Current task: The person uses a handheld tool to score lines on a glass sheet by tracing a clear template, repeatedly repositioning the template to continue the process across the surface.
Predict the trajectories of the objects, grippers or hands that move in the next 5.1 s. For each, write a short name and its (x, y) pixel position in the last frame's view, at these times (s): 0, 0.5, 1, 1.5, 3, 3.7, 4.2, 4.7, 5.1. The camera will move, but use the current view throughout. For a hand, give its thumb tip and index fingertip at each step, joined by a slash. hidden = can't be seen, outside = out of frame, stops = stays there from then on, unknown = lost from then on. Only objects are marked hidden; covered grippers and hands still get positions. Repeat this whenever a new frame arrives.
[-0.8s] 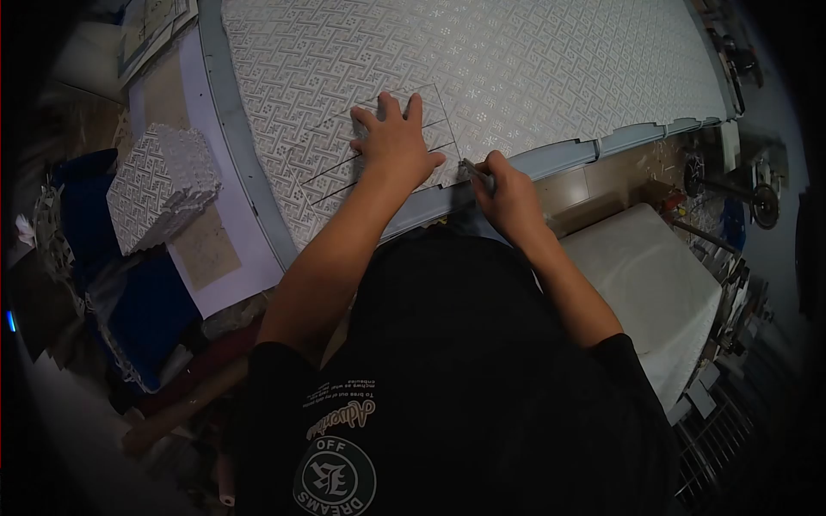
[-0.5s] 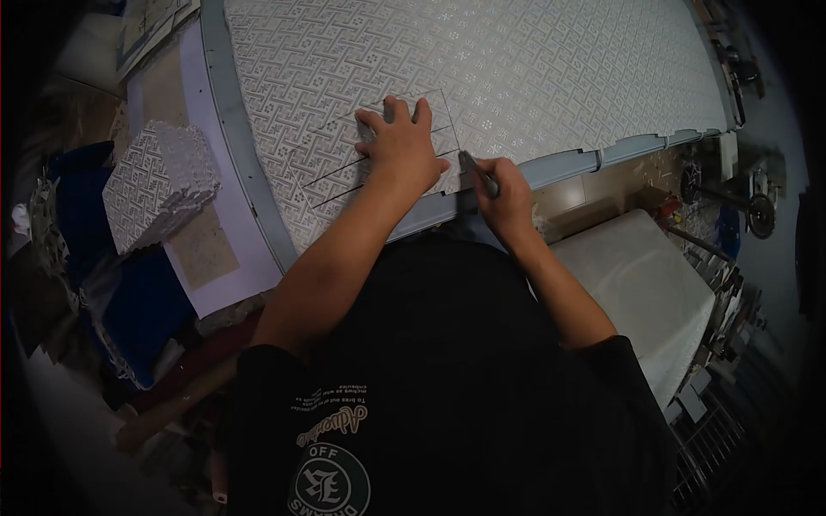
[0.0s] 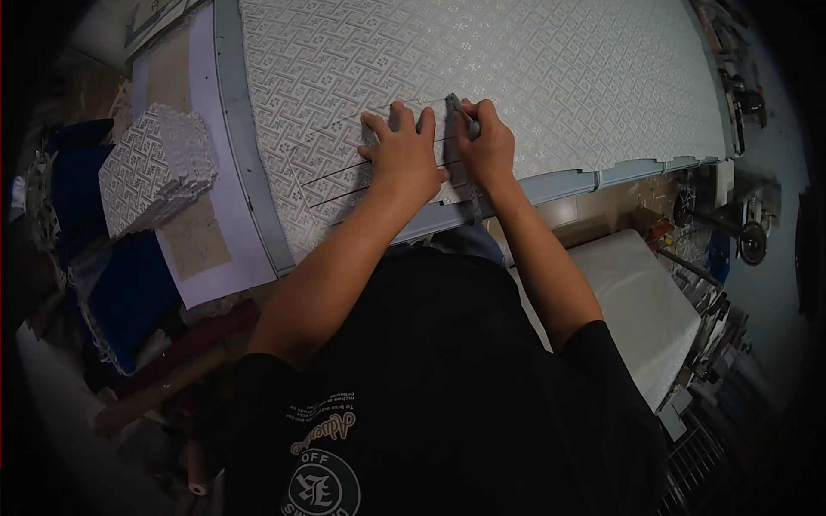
small metal cutting tool: (463, 114) (472, 89) (448, 92) (444, 105) (335, 112) (317, 124) (296, 137) (471, 156) (473, 181)
left hand: (441, 174)/(426, 111) (441, 174)/(421, 114) (441, 176)/(423, 114) (439, 176)/(421, 114) (439, 176)/(399, 121) (438, 177)/(397, 124) (440, 177)/(398, 128) (436, 175)/(370, 126) (426, 175)/(376, 121)
right hand: (458, 114)/(468, 111) (473, 96)/(476, 83) (449, 101)/(452, 88) (434, 109)/(443, 99) (339, 122)/(335, 110) (322, 130)/(313, 120) (298, 145)/(291, 134) (476, 167)/(472, 158) (490, 185)/(476, 178)

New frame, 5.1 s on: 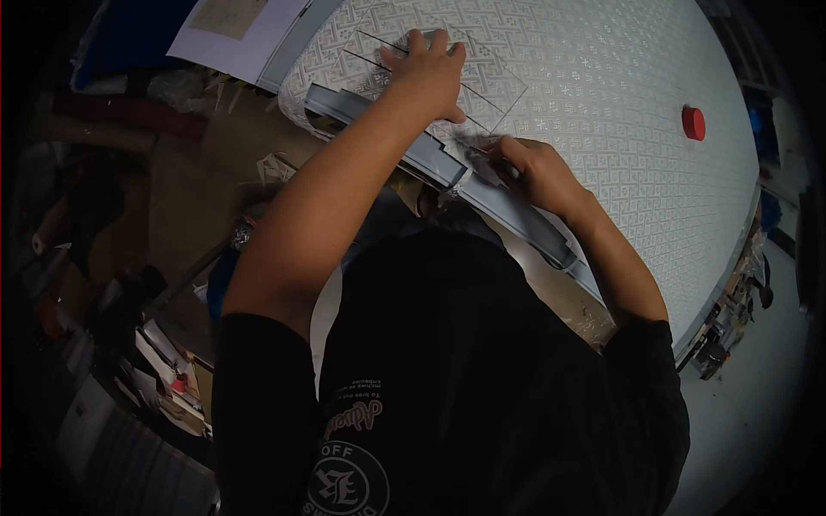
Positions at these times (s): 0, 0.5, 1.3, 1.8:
left hand: (455, 120)/(464, 48) (456, 116)/(442, 35) (452, 112)/(443, 33) (404, 74)/(412, 16)
right hand: (499, 170)/(495, 153) (498, 169)/(500, 155) (453, 142)/(450, 127) (403, 105)/(397, 96)

